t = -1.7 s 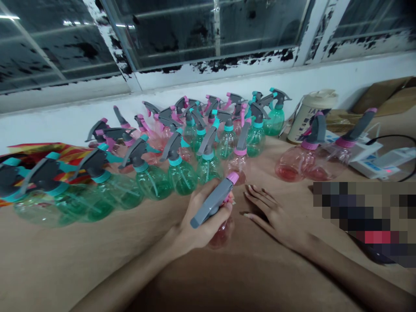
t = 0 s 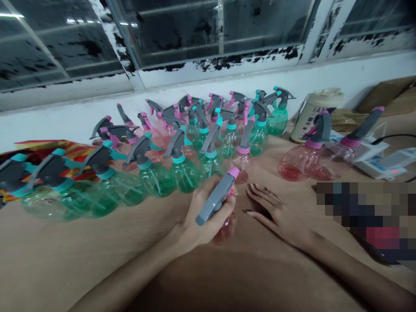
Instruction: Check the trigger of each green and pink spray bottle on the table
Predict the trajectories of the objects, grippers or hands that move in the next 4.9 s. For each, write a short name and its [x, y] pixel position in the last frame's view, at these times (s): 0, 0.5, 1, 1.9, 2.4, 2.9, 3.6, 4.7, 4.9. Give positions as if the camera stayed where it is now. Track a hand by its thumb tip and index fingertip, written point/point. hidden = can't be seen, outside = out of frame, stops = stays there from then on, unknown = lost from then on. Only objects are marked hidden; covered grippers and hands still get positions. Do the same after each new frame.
pink spray bottle with grey head: [222, 211] [223, 210] [222, 211] [222, 212] [222, 211] [221, 213] [227, 208] [285, 176] [280, 165]
left hand: [232, 196]/[233, 196] [229, 199]/[236, 191] [231, 200]/[234, 193] [227, 202]/[235, 192] [228, 201]/[235, 193] [231, 201]/[232, 202] [244, 199]/[240, 182] [239, 226]/[242, 200] [236, 228]/[239, 205]
right hand: [252, 214]/[247, 190] [252, 214]/[247, 190] [252, 214]/[248, 191] [252, 214]/[248, 191] [252, 214]/[248, 192] [252, 214]/[247, 191] [245, 259]/[239, 200] [280, 191]/[285, 169] [275, 175]/[284, 157]

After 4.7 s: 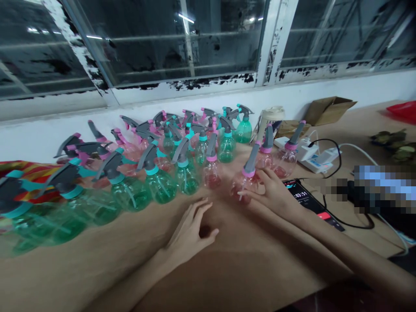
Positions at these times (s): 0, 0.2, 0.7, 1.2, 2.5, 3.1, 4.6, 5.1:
pink spray bottle with grey head: [246, 179] [243, 170] [237, 161] stops
pink spray bottle with grey head: [265, 153] [265, 153] [265, 153] [265, 153] [244, 207] [186, 227] hidden [173, 224]
left hand: [213, 229]/[214, 205] [211, 232]/[213, 210] [211, 232]/[213, 211] [211, 231]/[213, 210] [236, 226]/[227, 189] [195, 214]/[195, 195] unknown
right hand: [242, 193]/[247, 173] [239, 180]/[246, 164] [234, 167]/[242, 155] [267, 161]/[271, 156] [234, 225]/[246, 206] [164, 262]/[188, 222] [215, 230]/[208, 204] [216, 228]/[209, 204]

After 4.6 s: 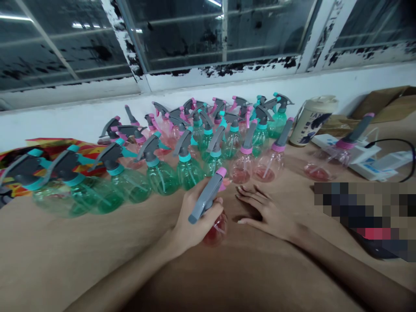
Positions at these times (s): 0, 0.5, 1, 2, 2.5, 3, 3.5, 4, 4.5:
pink spray bottle with grey head: hidden [212, 209] [211, 209] [211, 209] [213, 211] [216, 217] stops

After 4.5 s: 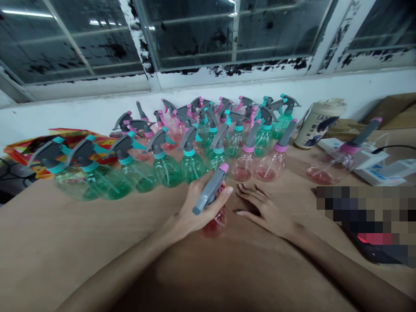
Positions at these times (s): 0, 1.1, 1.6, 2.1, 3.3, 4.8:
pink spray bottle with grey head: [213, 202] [213, 201] [226, 203] [297, 203] [305, 152] [307, 155]
pink spray bottle with grey head: [341, 157] [341, 157] [341, 157] [341, 157] [341, 157] [296, 189]
left hand: [230, 188]/[225, 192] [226, 200]/[225, 180] [238, 203]/[234, 183] [278, 224]/[267, 189] [250, 214]/[251, 193] [265, 208]/[262, 181]
right hand: [242, 214]/[236, 192] [241, 216]/[235, 192] [221, 237]/[226, 202] [291, 227]/[293, 197] [304, 164]/[311, 149] [297, 186]/[297, 185]

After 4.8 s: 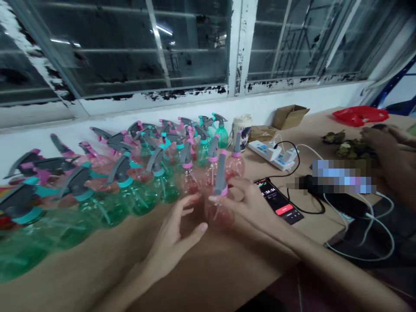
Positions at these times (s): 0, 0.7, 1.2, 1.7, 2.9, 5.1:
pink spray bottle with grey head: [220, 198] [147, 247] [146, 244] stops
left hand: [201, 223]/[197, 198] [162, 234]/[154, 203] unknown
right hand: [217, 196]/[221, 194] [136, 269]/[149, 244] [179, 252]/[174, 220] [190, 236]/[183, 212] unknown

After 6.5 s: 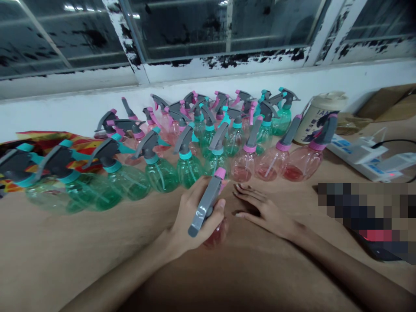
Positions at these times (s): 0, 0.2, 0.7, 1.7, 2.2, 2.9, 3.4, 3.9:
pink spray bottle with grey head: [212, 216] [211, 216] [211, 213] [211, 214] [211, 215] [212, 212] [216, 213] [276, 205]
left hand: [221, 198]/[221, 196] [224, 201]/[227, 194] [223, 199]/[225, 189] [225, 195]/[222, 198] [226, 198]/[226, 187] [227, 204]/[224, 185] [222, 224]/[218, 195] [224, 240]/[223, 209]
right hand: [240, 216]/[234, 192] [240, 216]/[235, 192] [240, 216]/[234, 192] [241, 217]/[233, 191] [237, 240]/[229, 200] [214, 254]/[216, 205] [214, 252]/[219, 202] [278, 237]/[276, 197]

